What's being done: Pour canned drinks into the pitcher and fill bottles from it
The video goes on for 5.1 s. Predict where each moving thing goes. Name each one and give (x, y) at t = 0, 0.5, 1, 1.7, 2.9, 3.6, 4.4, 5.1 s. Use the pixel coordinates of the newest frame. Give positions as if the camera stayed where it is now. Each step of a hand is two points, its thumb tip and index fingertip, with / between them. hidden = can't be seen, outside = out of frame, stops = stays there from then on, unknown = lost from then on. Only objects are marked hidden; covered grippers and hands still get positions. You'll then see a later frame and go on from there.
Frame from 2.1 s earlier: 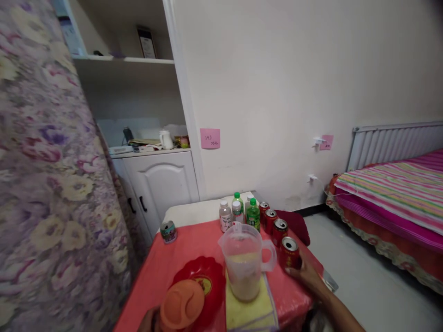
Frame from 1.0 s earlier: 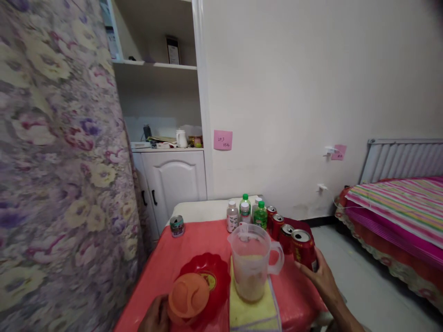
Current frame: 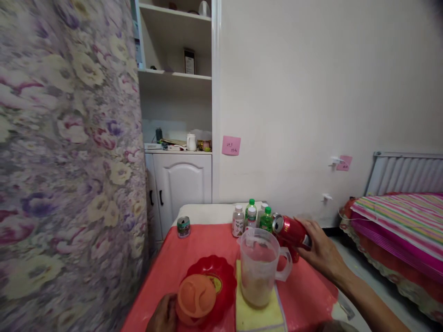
red drink can with yellow lettering: (291, 231) (287, 229) (285, 228) (285, 223) (284, 219) (283, 218) (280, 219) (277, 222)
right hand: (301, 245)/(293, 220) (298, 239)/(286, 217) (297, 234)/(284, 214) (297, 229)/(284, 209) (298, 222)/(281, 204) (297, 220)/(281, 203) (297, 221)/(278, 205) (292, 217)/(275, 208)

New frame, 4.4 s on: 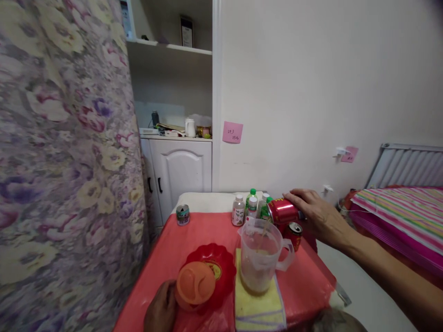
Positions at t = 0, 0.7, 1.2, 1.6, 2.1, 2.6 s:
red drink can with yellow lettering: (284, 211) (281, 214) (275, 217) (267, 225) (266, 229) (263, 227)
right hand: (302, 213)/(283, 197) (297, 209)/(279, 199) (287, 213)/(269, 204) (277, 226)/(259, 215) (280, 233)/(257, 217) (272, 227)/(255, 218)

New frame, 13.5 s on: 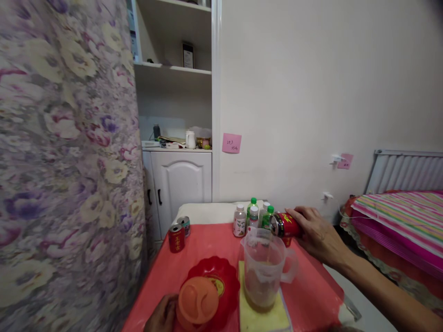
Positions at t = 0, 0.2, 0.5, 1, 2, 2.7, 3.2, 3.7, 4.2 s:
right hand: (298, 230)/(286, 211) (298, 228)/(285, 211) (298, 227)/(284, 210) (298, 224)/(281, 206) (295, 222)/(280, 206) (295, 222)/(281, 208) (295, 221)/(282, 206) (294, 219)/(281, 206) (292, 218)/(280, 206)

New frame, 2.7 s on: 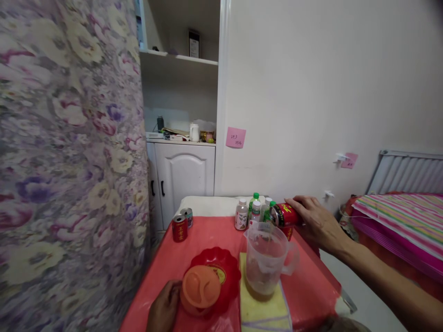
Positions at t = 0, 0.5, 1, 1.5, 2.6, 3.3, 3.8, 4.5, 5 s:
red drink can with dark rim: (287, 215) (287, 214) (285, 214) (286, 214) (285, 212) (282, 212) (278, 214) (271, 220) (268, 227)
right hand: (298, 217)/(285, 202) (298, 216)/(286, 201) (297, 214)/(285, 200) (295, 213)/(284, 200) (295, 209)/(283, 198) (293, 209)/(280, 198) (289, 209)/(274, 200) (284, 213)/(265, 206) (278, 220)/(260, 213)

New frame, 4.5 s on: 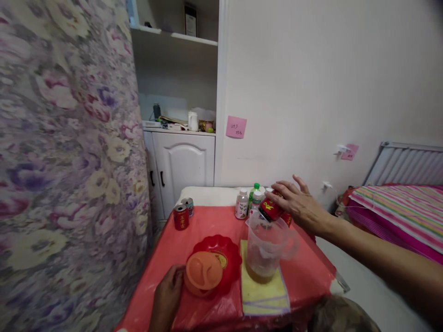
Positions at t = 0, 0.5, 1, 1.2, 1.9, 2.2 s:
red drink can with dark rim: (272, 208) (270, 215) (272, 214) (276, 214) (285, 208) (303, 205)
left hand: (183, 271)/(186, 270) (184, 271)/(186, 270) (183, 272)/(186, 270) (184, 272)/(186, 270) (183, 271)/(185, 270) (177, 270)/(176, 268)
right hand: (286, 202)/(266, 195) (279, 208)/(262, 202) (285, 208)/(265, 200) (288, 207)/(269, 200) (292, 213)/(284, 195) (299, 218)/(296, 200)

